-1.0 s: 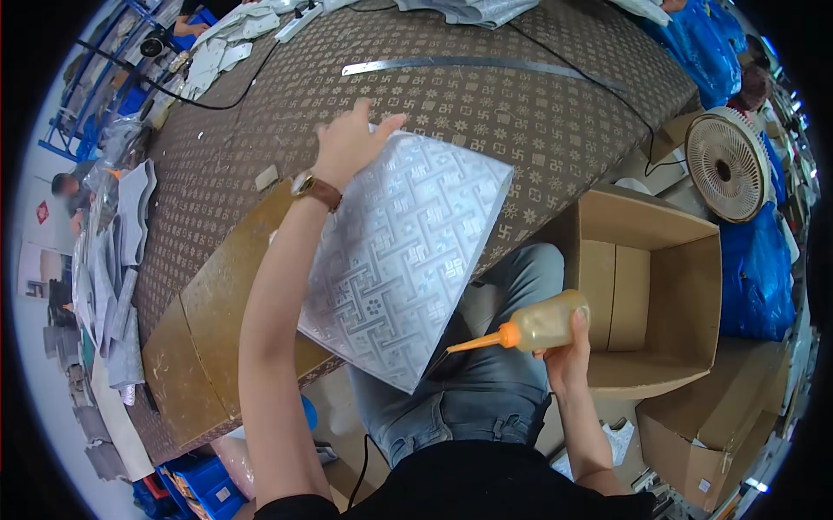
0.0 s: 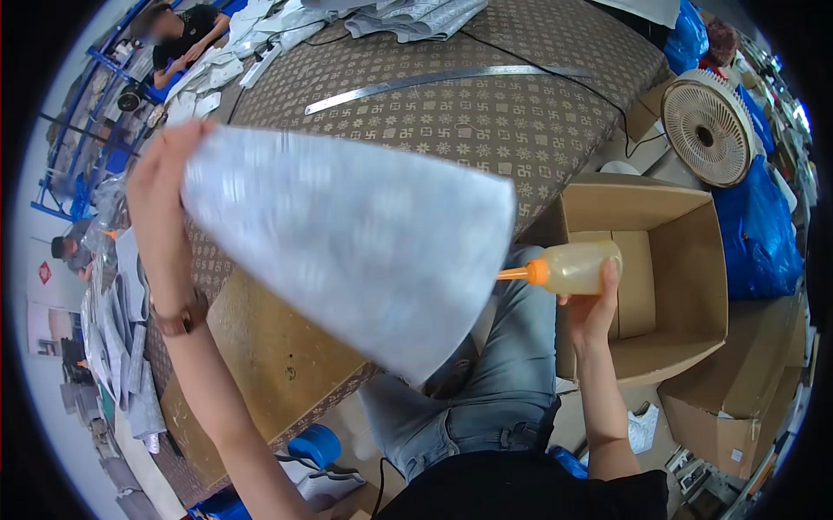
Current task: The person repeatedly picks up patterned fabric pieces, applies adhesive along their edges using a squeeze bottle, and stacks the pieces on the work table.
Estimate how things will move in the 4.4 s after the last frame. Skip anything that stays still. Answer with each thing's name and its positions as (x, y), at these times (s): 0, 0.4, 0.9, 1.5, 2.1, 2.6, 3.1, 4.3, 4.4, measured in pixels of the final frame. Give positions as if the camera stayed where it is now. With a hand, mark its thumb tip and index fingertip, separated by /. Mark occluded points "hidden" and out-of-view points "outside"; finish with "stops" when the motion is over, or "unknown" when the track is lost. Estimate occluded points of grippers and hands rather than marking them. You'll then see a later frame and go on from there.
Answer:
silver patterned fabric piece: (371, 234) (329, 290) (339, 303) (366, 277) (368, 278) (370, 281) (363, 280) (541, 40) (541, 40)
glue squeeze bottle with orange nozzle: (574, 269) (550, 270) (529, 293) (554, 208) (515, 288) (505, 331) (533, 272) (600, 210) (537, 199)
left hand: (190, 127)/(197, 128) (219, 261)/(208, 264) (229, 297)/(221, 275) (281, 326)/(264, 292) (284, 325)/(265, 295) (273, 334)/(246, 315) (303, 373)/(298, 353) (354, 236)/(357, 213) (276, 290)/(276, 271)
right hand: (611, 261)/(582, 255) (576, 268)/(576, 261) (560, 286)/(558, 277) (584, 206)/(579, 197) (539, 274)/(529, 266) (529, 309)/(508, 312) (555, 267)/(552, 256) (624, 219)/(577, 223) (574, 205)/(515, 225)

